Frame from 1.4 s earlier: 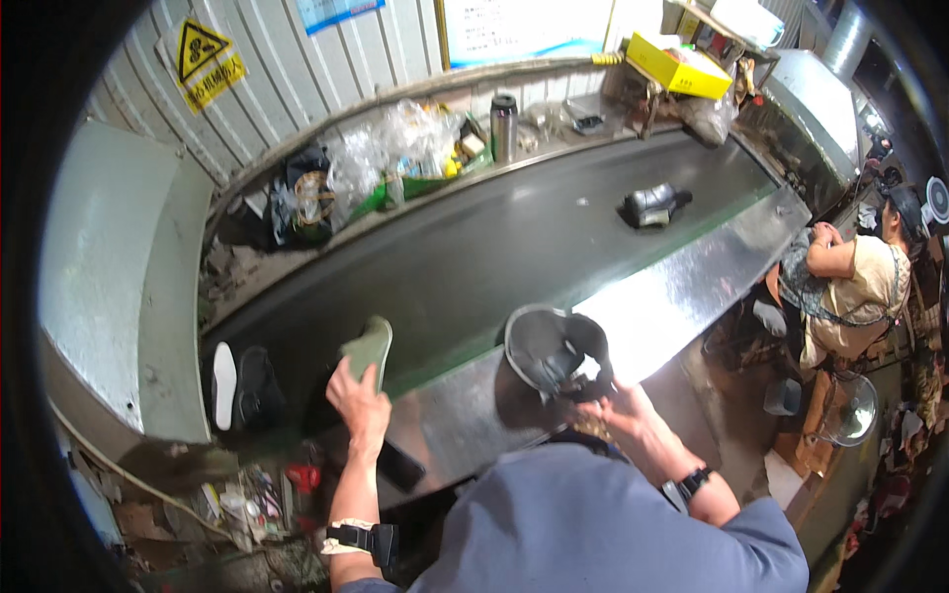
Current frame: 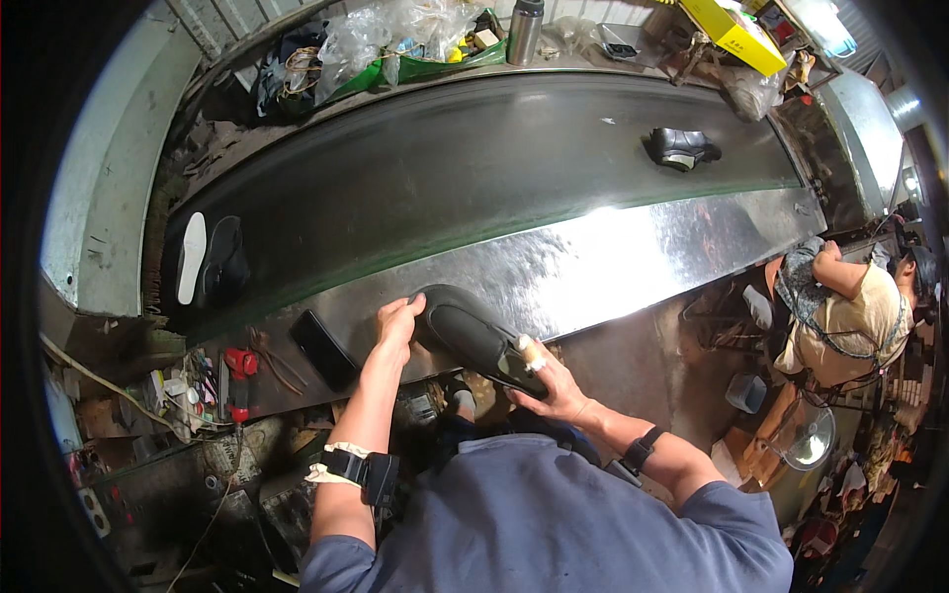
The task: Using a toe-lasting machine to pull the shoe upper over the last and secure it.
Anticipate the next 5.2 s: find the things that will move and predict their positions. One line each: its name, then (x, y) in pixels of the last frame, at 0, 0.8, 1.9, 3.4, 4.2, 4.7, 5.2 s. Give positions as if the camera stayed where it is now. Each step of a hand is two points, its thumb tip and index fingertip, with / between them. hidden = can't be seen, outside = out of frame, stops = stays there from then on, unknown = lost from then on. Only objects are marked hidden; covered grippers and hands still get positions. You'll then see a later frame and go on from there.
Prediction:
green shoe last: (501, 356) (512, 396) outside outside stops
black leather shoe upper: (474, 339) (460, 362) outside outside stops
left hand: (418, 297)/(416, 301) (423, 314)/(403, 317) outside outside outside (449, 577)/(448, 572) outside
right hand: (517, 393)/(521, 352) (496, 340)/(499, 315) outside outside/(280, 583) (296, 490)/(271, 452) (317, 448)/(297, 419) (346, 466)/(343, 446)

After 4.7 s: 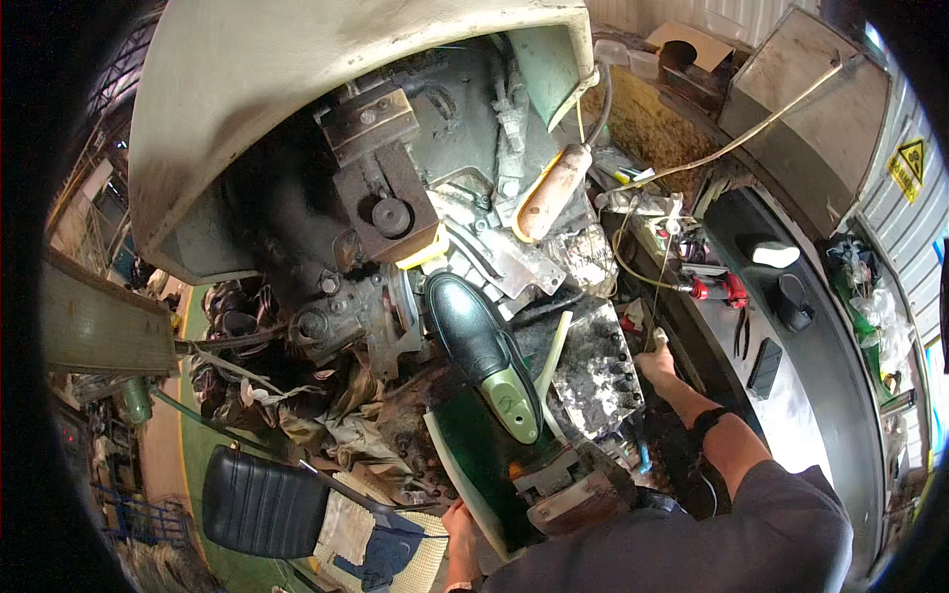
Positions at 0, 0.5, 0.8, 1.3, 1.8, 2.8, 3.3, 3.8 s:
green shoe last: (506, 399) (506, 399) (506, 399) (491, 375) (491, 378) (488, 382) (494, 377) (512, 402)
left hand: (467, 502)/(466, 499) (437, 497)/(434, 493) (438, 423)/(419, 405) (518, 377)/(446, 350) (515, 380)/(445, 354) (504, 375)/(445, 355) (506, 373)/(453, 338) (511, 363)/(470, 332)
right hand: (636, 359)/(655, 336) (633, 391)/(643, 385) (629, 344)/(625, 335) (570, 383)/(575, 372) (570, 380)/(571, 366) (570, 379)/(574, 372) (572, 375)/(578, 373) (559, 374)/(560, 345)

